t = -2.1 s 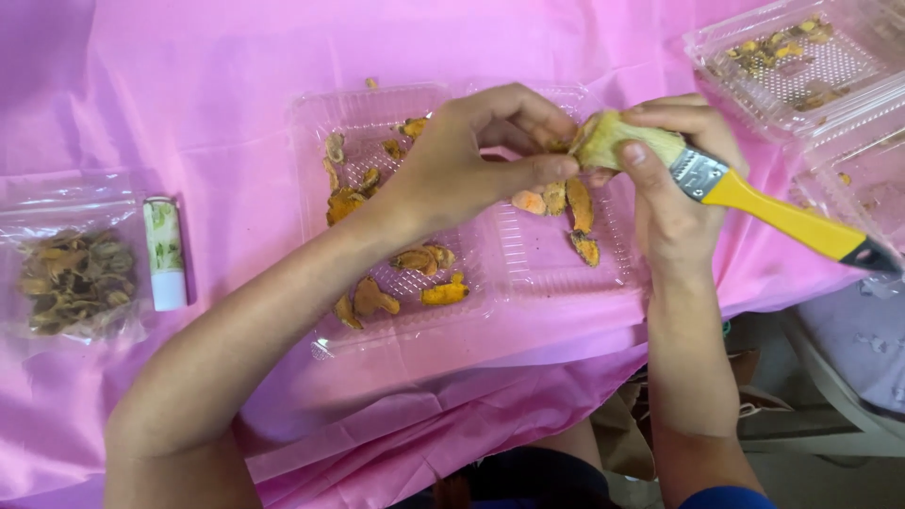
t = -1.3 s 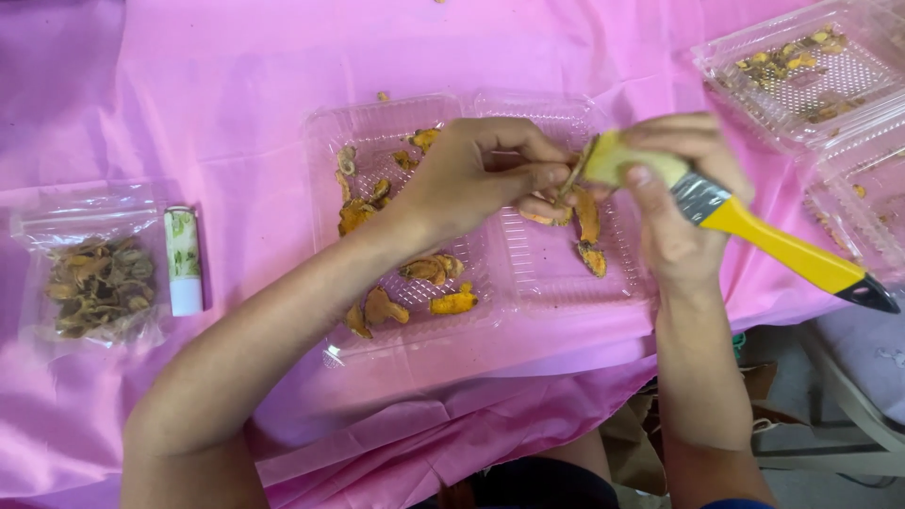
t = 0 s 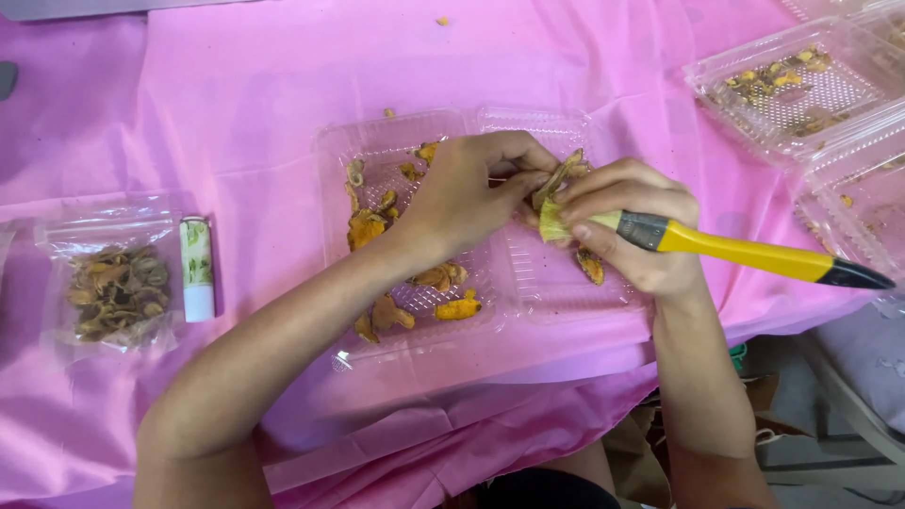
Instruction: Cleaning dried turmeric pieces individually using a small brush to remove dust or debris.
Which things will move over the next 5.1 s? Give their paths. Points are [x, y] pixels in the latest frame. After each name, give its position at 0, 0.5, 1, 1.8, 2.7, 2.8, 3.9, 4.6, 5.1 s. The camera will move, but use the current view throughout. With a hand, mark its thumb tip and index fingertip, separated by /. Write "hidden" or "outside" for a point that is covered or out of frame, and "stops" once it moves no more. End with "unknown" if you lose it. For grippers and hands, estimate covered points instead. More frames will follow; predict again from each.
yellow-handled paintbrush: [700, 243] [738, 203] [724, 205] [703, 227] [717, 219] [712, 230] [719, 227] [708, 245] [713, 245]
thin brownish turmeric slice: [557, 180] [561, 202] [537, 193] [537, 193] hidden hidden hidden hidden hidden
curled tan turmeric slice: hidden hidden hidden [460, 166] [568, 176] [566, 177] [566, 178] [591, 185] [572, 174]
left hand: [549, 174]/[566, 175] [549, 190]/[563, 200] [413, 268]/[431, 214] [435, 167]/[417, 194] [559, 189]/[563, 187] [560, 190]/[561, 190] [552, 181]/[563, 183] [577, 204]/[588, 187] [563, 190]/[565, 200]
right hand: [573, 206]/[575, 191] [635, 149]/[638, 137] [648, 139]/[646, 131] [592, 230]/[581, 197] [614, 184]/[619, 158] [585, 207]/[588, 194] [605, 198]/[606, 174] [571, 232]/[576, 222] [595, 204]/[603, 185]

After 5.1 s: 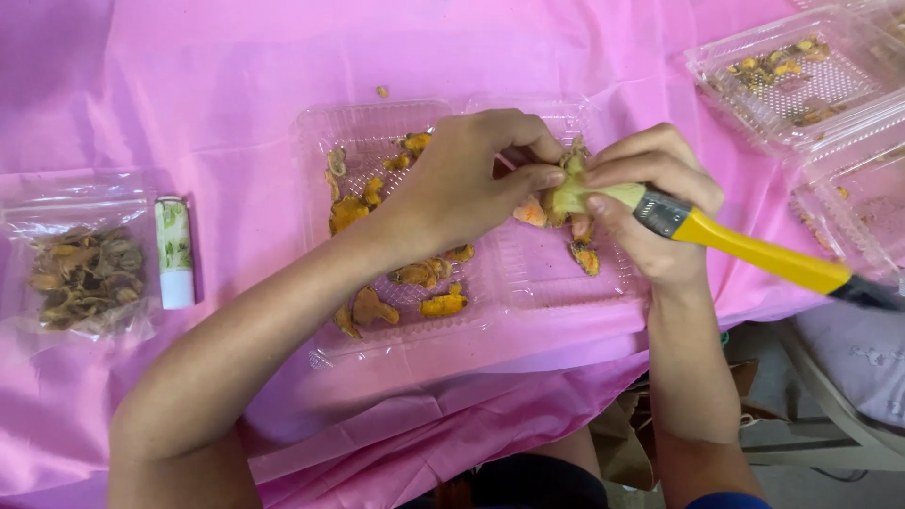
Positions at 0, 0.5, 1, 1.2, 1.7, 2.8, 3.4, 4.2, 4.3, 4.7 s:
yellow-handled paintbrush: [715, 235] [760, 187] [745, 180] [734, 181] [726, 183] [697, 223] [689, 232] [711, 218] [719, 211] [701, 218]
curled tan turmeric slice: [574, 158] [565, 134] [533, 207] stops
large flat orange turmeric slice: [348, 213] [348, 213] [392, 183] [411, 170] [459, 137] [573, 128] [566, 135] [575, 157] [577, 158] [564, 156]
left hand: [565, 176]/[567, 186] [546, 154]/[551, 163] [395, 240]/[389, 182] [351, 210]/[405, 158] [443, 145]/[448, 169] [562, 165]/[582, 111] [562, 169]/[570, 116] [564, 178]/[588, 138] [554, 177]/[585, 139] [565, 171]/[583, 132]
right hand: [596, 190]/[605, 171] [651, 151]/[654, 143] [652, 133]/[663, 119] [637, 136]/[649, 122] [619, 148]/[625, 132] [578, 196]/[584, 178] [571, 209]/[576, 193] [599, 180]/[608, 169] [588, 185]/[596, 171] [586, 189]/[591, 182]

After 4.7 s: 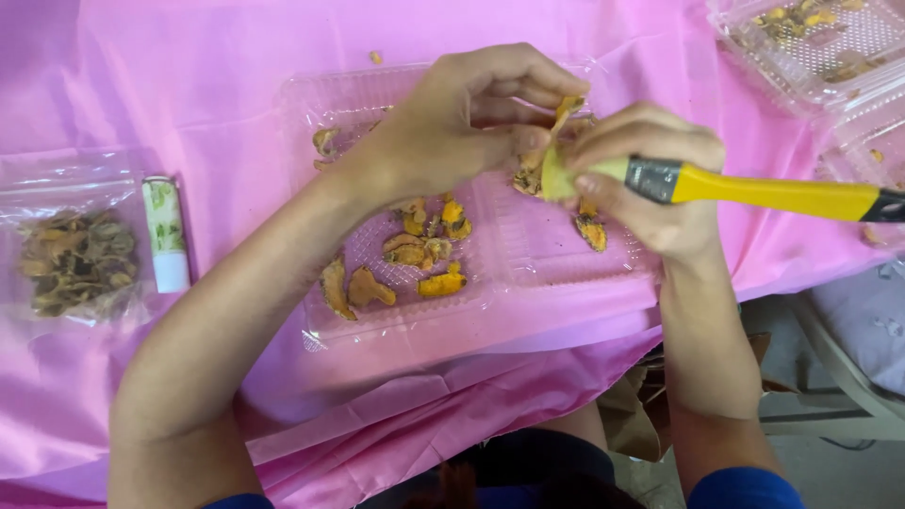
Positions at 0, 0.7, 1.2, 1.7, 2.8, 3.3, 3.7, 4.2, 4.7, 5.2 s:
yellow-handled paintbrush: [714, 187] [732, 168] [732, 178] [730, 185] [720, 196] [716, 207] [745, 191] [725, 204] [719, 196] [820, 174]
large flat orange turmeric slice: [563, 119] [553, 120] [566, 129] [595, 133] [580, 132] [579, 108] [583, 135] [583, 128] [578, 129] [571, 119]
left hand: [565, 137]/[585, 92] [537, 118]/[584, 83] [568, 136]/[576, 108] [564, 121]/[598, 74] [576, 142]/[601, 91] [572, 132]/[584, 85] [575, 140]/[593, 90] [576, 148]/[595, 96] [579, 149]/[597, 92] [556, 123]/[598, 56]
right hand: [589, 158]/[594, 150] [618, 157]/[621, 124] [623, 188]/[621, 148] [610, 193]/[609, 164] [621, 127]/[640, 96] [587, 157]/[597, 159] [602, 157]/[613, 156] [595, 169]/[597, 173] [592, 156]/[602, 157] [707, 115]/[714, 109]

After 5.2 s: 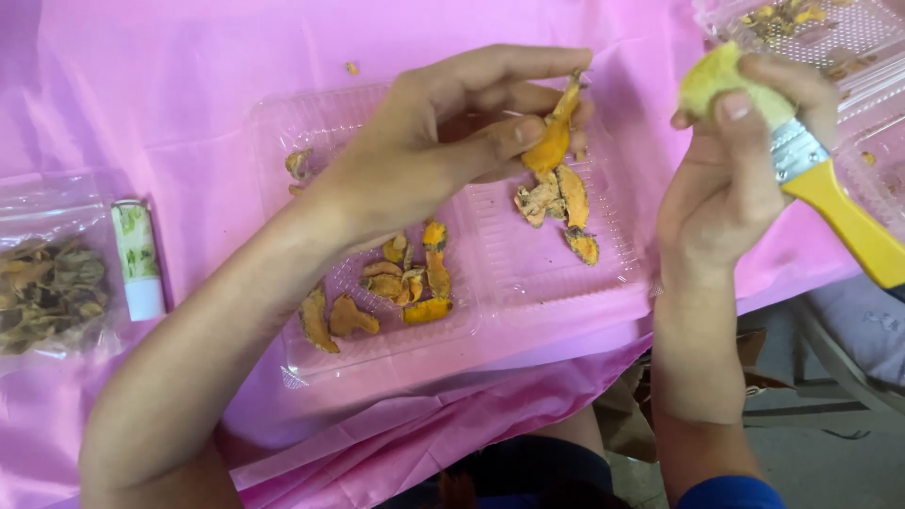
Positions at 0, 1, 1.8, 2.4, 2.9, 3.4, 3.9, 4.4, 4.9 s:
yellow-handled paintbrush: [814, 184] [765, 167] [749, 172] [742, 168] [728, 172] [715, 178] [706, 196] [698, 213] [684, 209]
large flat orange turmeric slice: [554, 130] hidden [527, 215] stops
wrinkled orange-brown turmeric slice: [382, 279] [382, 279] hidden hidden [413, 184] [404, 151] [492, 136] [535, 159] [527, 156]
left hand: [537, 136]/[579, 66] [518, 139]/[575, 110] [425, 115]/[610, 150] [364, 234]/[414, 210] [373, 184]/[390, 180] [390, 165]/[416, 172] [495, 145]/[477, 142] [529, 183]/[547, 190] [517, 160]/[517, 160]
right hand: [696, 123]/[703, 116] [664, 98]/[678, 79] [650, 119]/[658, 86] [631, 109]/[639, 96] [614, 117]/[626, 101] [591, 132]/[597, 114] [580, 186]/[576, 152] [574, 181]/[583, 147] [570, 148]/[580, 134]

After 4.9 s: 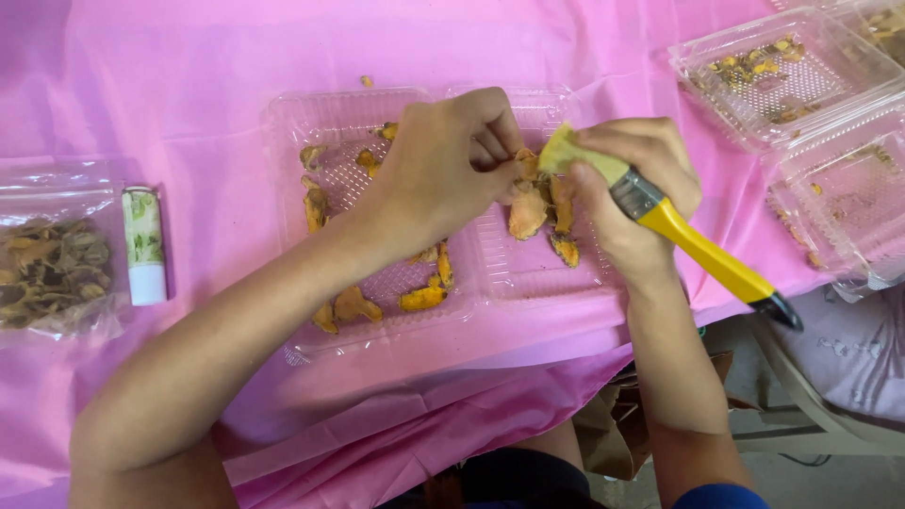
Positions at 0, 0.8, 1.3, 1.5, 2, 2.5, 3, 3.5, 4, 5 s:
yellow-handled paintbrush: [662, 218] [697, 201] [694, 190] [704, 194] [701, 188] [687, 197] [693, 202] [696, 215] [683, 227] [693, 217]
wrinkled orange-brown turmeric slice: [526, 165] [525, 191] [549, 196] [549, 195] [503, 164] stops
small tan turmeric piece: hidden hidden hidden hidden hidden [420, 183] [547, 156] [554, 160] stops
left hand: [516, 170]/[517, 168] [531, 184]/[534, 176] [541, 189]/[543, 176] [545, 192]/[550, 177] [496, 134]/[503, 142] [398, 171]/[408, 179] [545, 161]/[563, 159] [548, 181]/[564, 153] [546, 181]/[558, 149] [552, 170]/[561, 156]
right hand: [563, 161]/[572, 149] [575, 185]/[571, 178] [602, 164]/[592, 155] [583, 196]/[579, 184] [595, 143]/[592, 135] [574, 154]/[575, 147] [582, 169]/[590, 143] [584, 182]/[585, 169] [575, 182]/[581, 168] [588, 180]/[592, 164]

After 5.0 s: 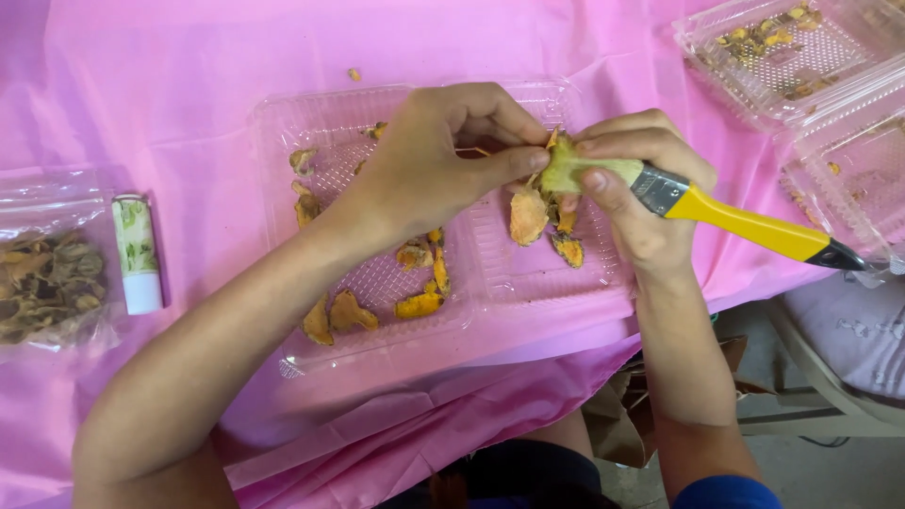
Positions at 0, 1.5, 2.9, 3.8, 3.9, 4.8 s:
yellow-handled paintbrush: [696, 205] [734, 189] [684, 200] [690, 217] [704, 215] [696, 219]
small bright orange turmeric piece: [376, 130] [376, 130] [533, 140] [544, 153] [554, 147] [557, 145]
left hand: [544, 160]/[553, 146] [387, 130]/[393, 118] [536, 169]/[550, 128] [536, 185]/[550, 140] [540, 177]/[557, 132] [545, 164]/[555, 150]
right hand: [584, 169]/[589, 153] [641, 141]/[640, 126] [578, 162]/[579, 138] [562, 194]/[563, 192] [561, 196]/[564, 196] [580, 174]/[582, 160]

